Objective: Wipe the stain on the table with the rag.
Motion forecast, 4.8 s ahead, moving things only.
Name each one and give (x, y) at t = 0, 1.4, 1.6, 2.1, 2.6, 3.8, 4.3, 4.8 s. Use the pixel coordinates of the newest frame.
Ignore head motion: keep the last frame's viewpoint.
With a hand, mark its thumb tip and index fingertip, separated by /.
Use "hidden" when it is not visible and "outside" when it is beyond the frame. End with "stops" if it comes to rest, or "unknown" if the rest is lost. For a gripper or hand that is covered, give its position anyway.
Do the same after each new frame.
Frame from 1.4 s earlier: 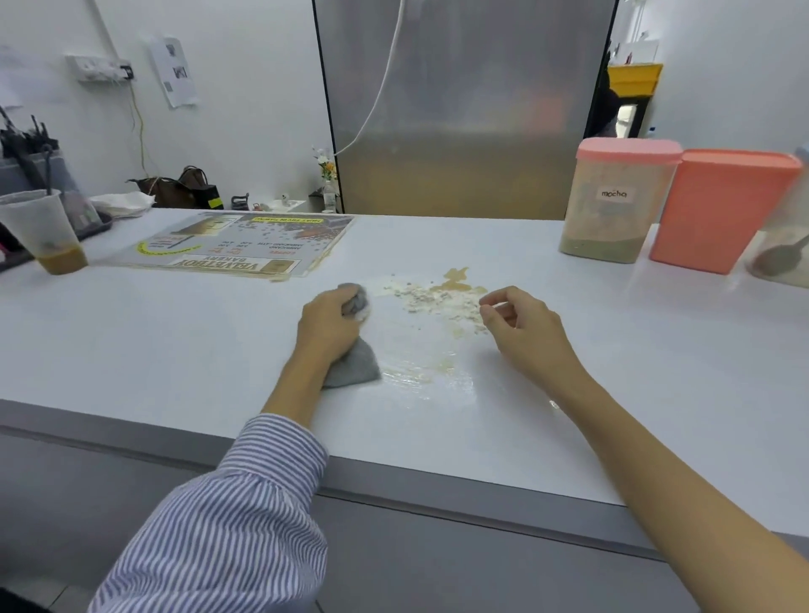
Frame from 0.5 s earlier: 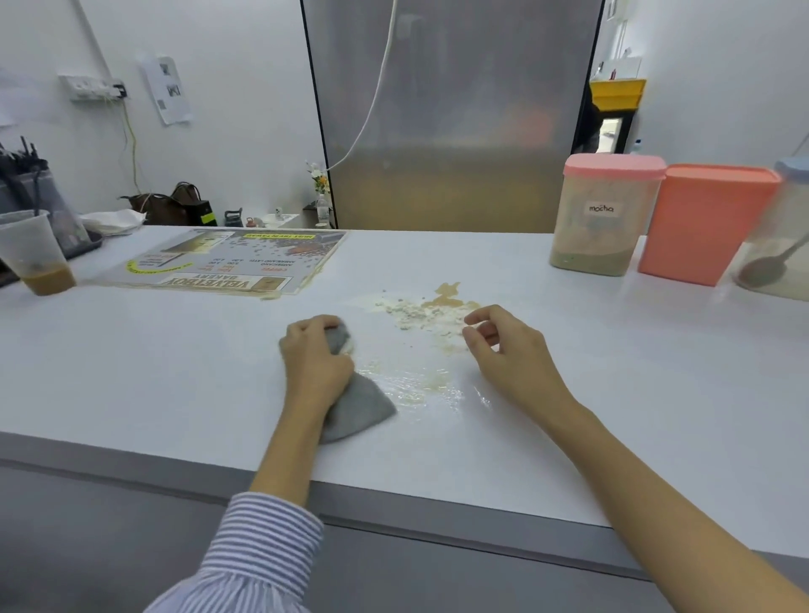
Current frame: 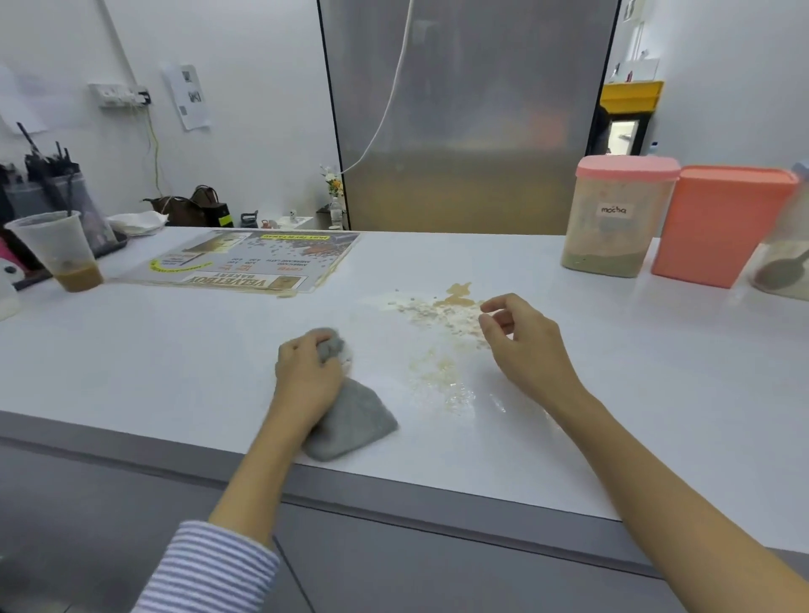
gray rag: (346, 406) (393, 355) (292, 338) (386, 325) (306, 321) (423, 366) (304, 337) (368, 309)
left hand: (327, 355)/(340, 335) (382, 311)/(399, 287) (279, 295)/(300, 291) (408, 289)/(428, 276) (321, 284)/(336, 270) (400, 326)/(423, 296) (286, 304)/(292, 299) (380, 276)/(401, 254)
right hand: (485, 311)/(480, 307) (488, 303)/(479, 304) (481, 293)/(474, 295) (495, 291)/(491, 291) (489, 298)/(485, 300) (487, 290)/(481, 293) (459, 298)/(454, 303) (494, 276)/(486, 279)

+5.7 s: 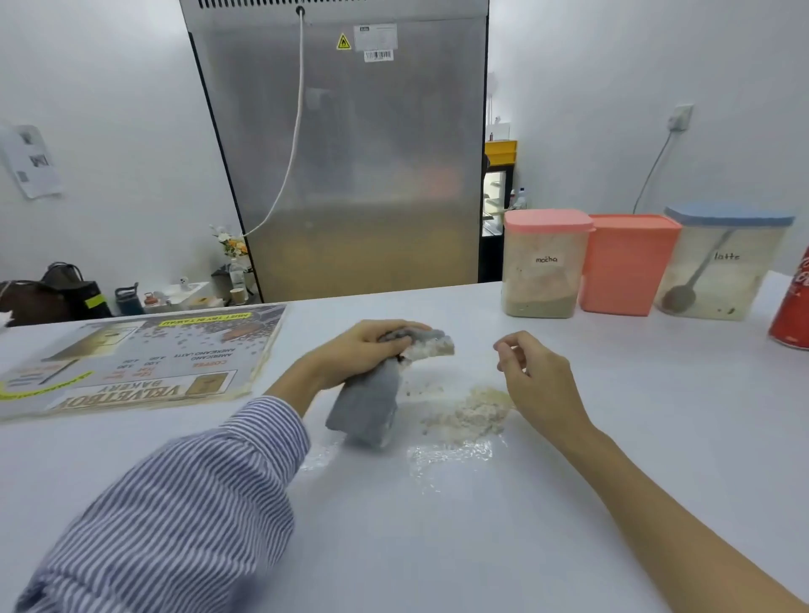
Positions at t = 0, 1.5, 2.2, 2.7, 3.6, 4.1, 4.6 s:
gray rag: (374, 392) (422, 465) (421, 446) (455, 453) (454, 408) (373, 436) (448, 453)
left hand: (412, 342)/(433, 336) (382, 409)/(391, 377) (364, 408)/(381, 396) (434, 412)/(450, 395) (473, 376)/(508, 367) (389, 386)/(416, 372) (414, 346)/(400, 339)
right hand: (504, 346)/(496, 355) (489, 348)/(477, 355) (506, 338)/(491, 342) (520, 335)/(504, 340) (556, 322)/(541, 333) (537, 333)/(520, 339) (499, 347)/(483, 355)

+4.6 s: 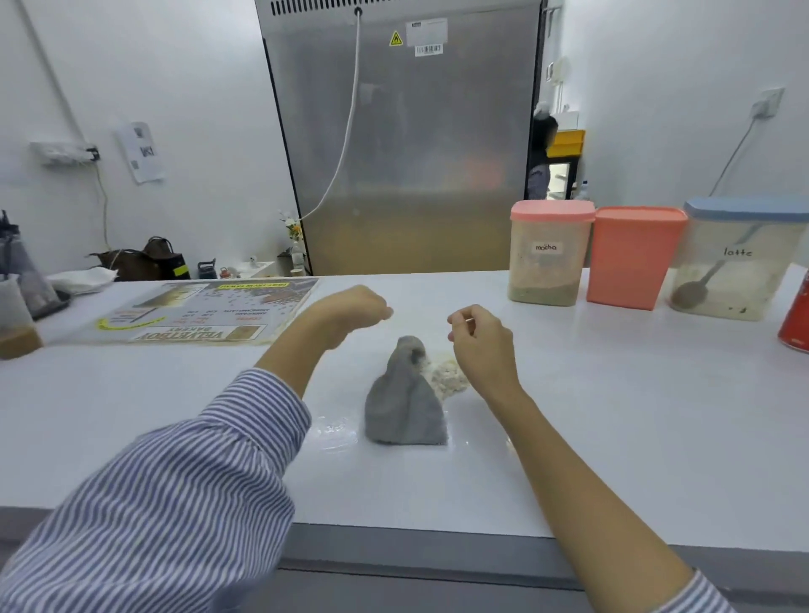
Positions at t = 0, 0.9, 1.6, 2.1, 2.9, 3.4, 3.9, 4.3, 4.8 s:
gray rag: (406, 399) (408, 363) (397, 351) (393, 327) (338, 400) (334, 374) (210, 402) (308, 378) (349, 359)
left hand: (389, 309)/(384, 306) (377, 351)/(391, 346) (359, 314)/(365, 305) (360, 342)/(347, 347) (286, 320)/(270, 301) (315, 337)/(306, 340) (233, 349)/(211, 352) (330, 339)/(330, 321) (349, 318)/(372, 297)
right hand: (460, 316)/(448, 323) (405, 330)/(396, 340) (434, 308)/(430, 318) (423, 223)/(410, 216) (378, 395)/(376, 358) (360, 386)/(358, 397) (195, 444)/(194, 413) (280, 422)/(280, 369) (359, 405)/(333, 363)

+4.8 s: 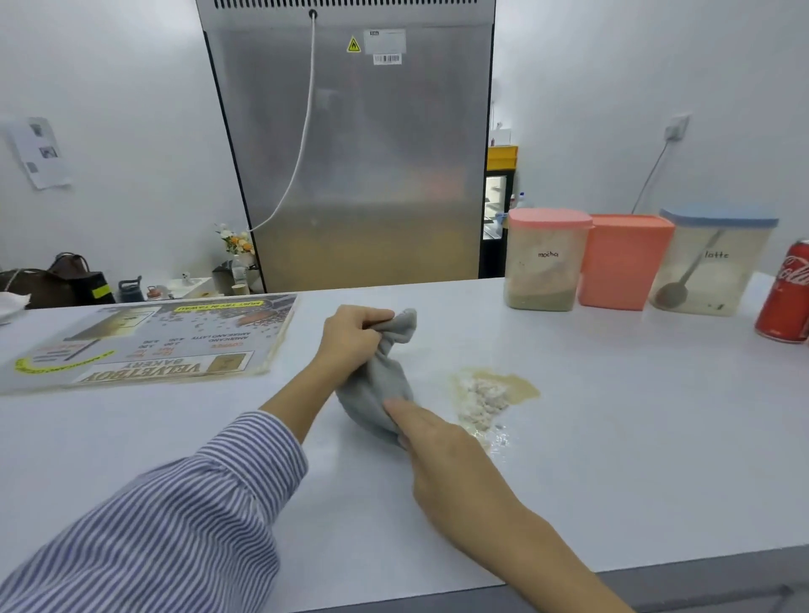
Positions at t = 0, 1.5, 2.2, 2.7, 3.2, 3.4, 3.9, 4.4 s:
gray rag: (377, 383) (544, 397) (550, 389) (505, 379) (482, 373) (495, 416) (515, 401) (500, 409)
left hand: (369, 337)/(390, 312) (544, 349)/(556, 360) (553, 406)/(550, 395) (499, 402)/(483, 365) (454, 375)/(444, 353) (441, 349)/(434, 331) (422, 363)/(417, 346) (423, 373)/(414, 362)
right hand: (418, 437)/(379, 390) (588, 414)/(574, 403) (540, 329)/(548, 343) (487, 399)/(492, 337) (465, 388)/(467, 358) (487, 437)/(471, 396) (494, 404)/(484, 391) (486, 412)/(487, 385)

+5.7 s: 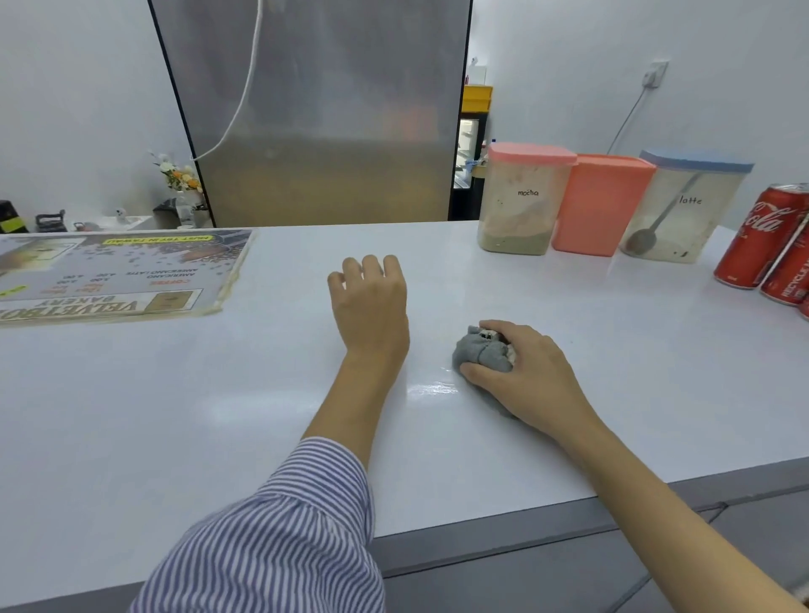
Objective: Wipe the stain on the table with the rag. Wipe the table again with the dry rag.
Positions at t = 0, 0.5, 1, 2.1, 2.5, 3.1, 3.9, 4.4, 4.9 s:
gray rag: (483, 359) (536, 333) (436, 360) (466, 356) (493, 366) (788, 337) outside stops
left hand: (366, 326)/(384, 316) (326, 282)/(335, 258) (337, 304)/(345, 282) (349, 308)/(356, 266) (370, 306)/(382, 272) (601, 314)/(617, 276) outside outside outside
right hand: (462, 365)/(472, 321) (513, 315)/(510, 303) (416, 374)/(428, 331) (446, 365)/(450, 337) (471, 374)/(485, 334) (779, 328)/(791, 318) outside outside outside

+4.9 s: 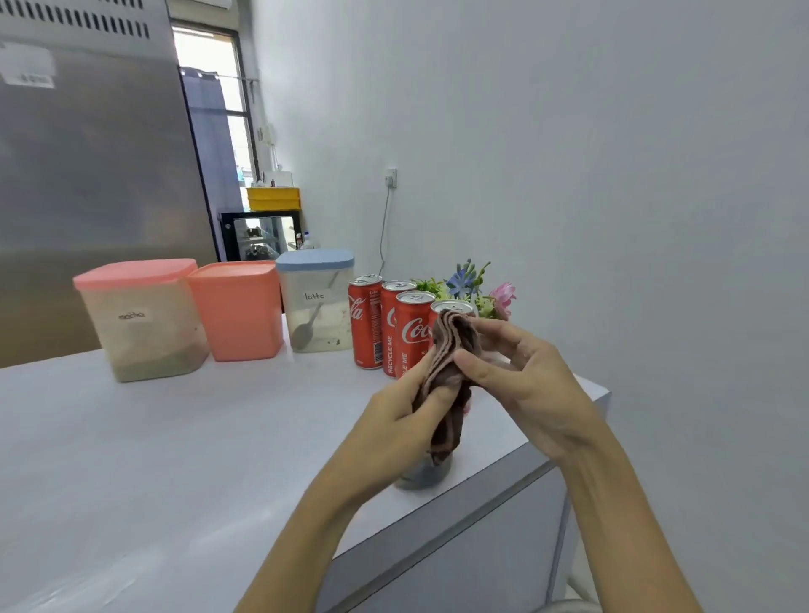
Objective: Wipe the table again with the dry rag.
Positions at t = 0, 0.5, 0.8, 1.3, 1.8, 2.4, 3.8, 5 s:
brown rag: (447, 379) (246, 462) (229, 454) (240, 505) (76, 556) outside outside outside
left hand: (455, 375)/(470, 341) (234, 387)/(276, 406) (180, 395)/(207, 413) (186, 390)/(177, 396) outside outside unknown
right hand: (463, 358)/(452, 322) (267, 432)/(216, 402) (274, 432)/(249, 423) (252, 456)/(239, 441) outside/(19, 518) outside outside outside

